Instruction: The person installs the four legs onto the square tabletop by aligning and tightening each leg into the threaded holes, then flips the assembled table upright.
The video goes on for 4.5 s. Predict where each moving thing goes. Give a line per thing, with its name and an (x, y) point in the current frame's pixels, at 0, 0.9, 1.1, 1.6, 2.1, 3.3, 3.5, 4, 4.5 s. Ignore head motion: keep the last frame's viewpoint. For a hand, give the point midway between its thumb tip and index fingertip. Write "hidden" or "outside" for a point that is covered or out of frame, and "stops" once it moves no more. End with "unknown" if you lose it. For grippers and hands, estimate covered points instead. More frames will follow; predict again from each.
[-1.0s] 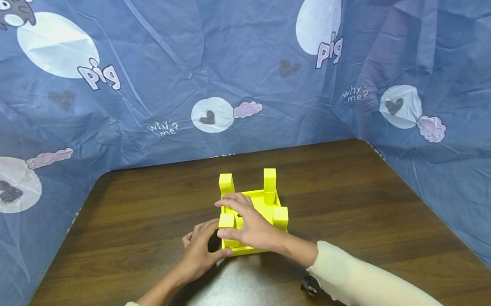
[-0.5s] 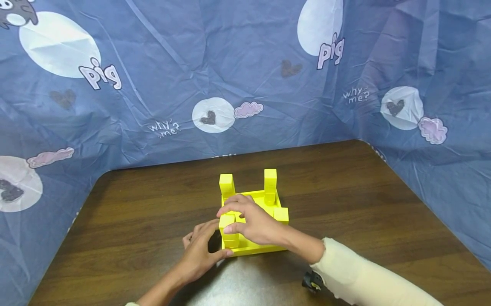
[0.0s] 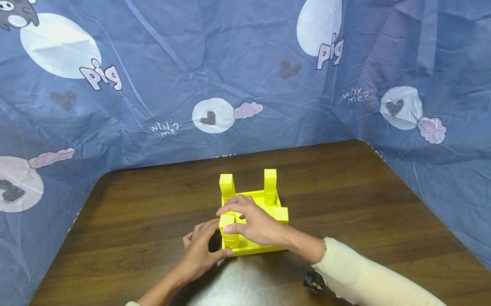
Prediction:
left hand: (230, 232) (225, 229) (220, 224) (214, 217) (209, 214) (216, 226) (214, 224) (218, 222) (216, 211)
right hand: (220, 219) (231, 206) (239, 201) (259, 191) (274, 196) (279, 210) (281, 209) (280, 206) (280, 204)

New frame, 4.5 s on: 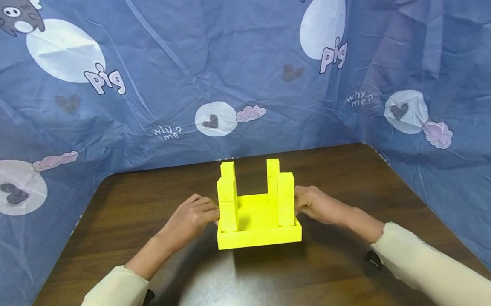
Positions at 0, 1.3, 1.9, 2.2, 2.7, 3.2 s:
small yellow square table: (257, 218) (262, 202) (260, 206) (260, 210) (260, 212) (260, 216)
right hand: (283, 209) (297, 202) (298, 206) (293, 204) (292, 205) (290, 209)

